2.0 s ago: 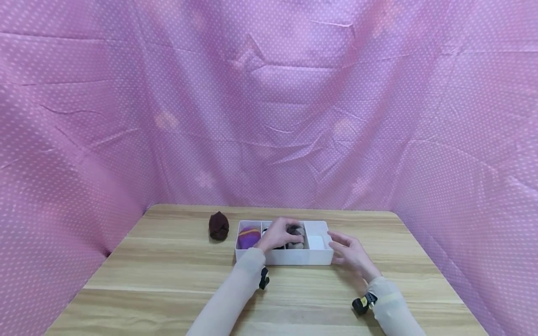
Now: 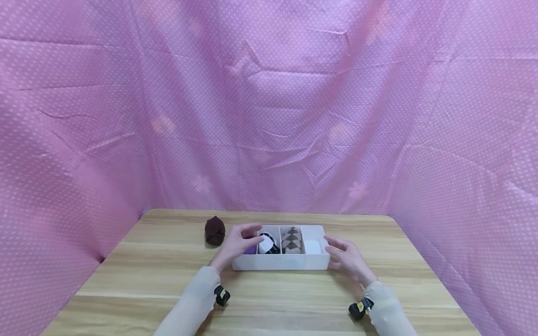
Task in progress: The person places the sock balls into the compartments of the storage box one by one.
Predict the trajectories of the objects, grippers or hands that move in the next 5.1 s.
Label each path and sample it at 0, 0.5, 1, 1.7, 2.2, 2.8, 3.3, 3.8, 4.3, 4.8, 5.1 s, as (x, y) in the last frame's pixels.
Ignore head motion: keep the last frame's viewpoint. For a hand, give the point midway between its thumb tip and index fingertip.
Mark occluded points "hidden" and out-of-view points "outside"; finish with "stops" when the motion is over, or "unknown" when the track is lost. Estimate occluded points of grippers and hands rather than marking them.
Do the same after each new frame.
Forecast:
left hand: (259, 232) (242, 229) (227, 225) (210, 224) (209, 223) (211, 220) (215, 222) (216, 226) (217, 225) (216, 223) (216, 218)

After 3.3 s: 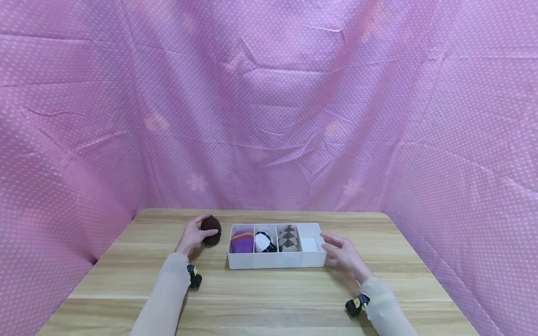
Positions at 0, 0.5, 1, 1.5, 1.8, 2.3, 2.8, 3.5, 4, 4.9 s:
dark brown sock ball: (211, 231) (211, 234) (212, 235) (212, 233) (212, 228) (223, 219) (242, 218) (267, 217) (282, 219) (296, 225)
left hand: (210, 223) (212, 227) (213, 226) (211, 224) (212, 219) (224, 211) (243, 209) (268, 209) (283, 210) (298, 216)

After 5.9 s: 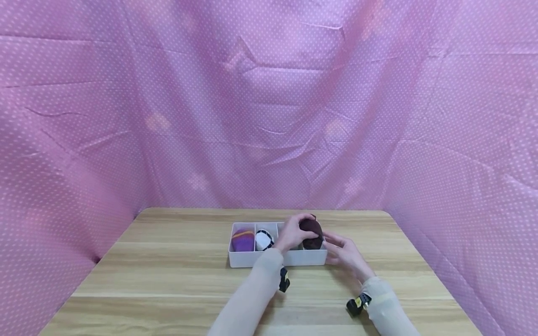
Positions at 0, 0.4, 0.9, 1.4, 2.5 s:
left hand: (313, 226) (313, 227) (306, 223) (291, 219) (258, 229)

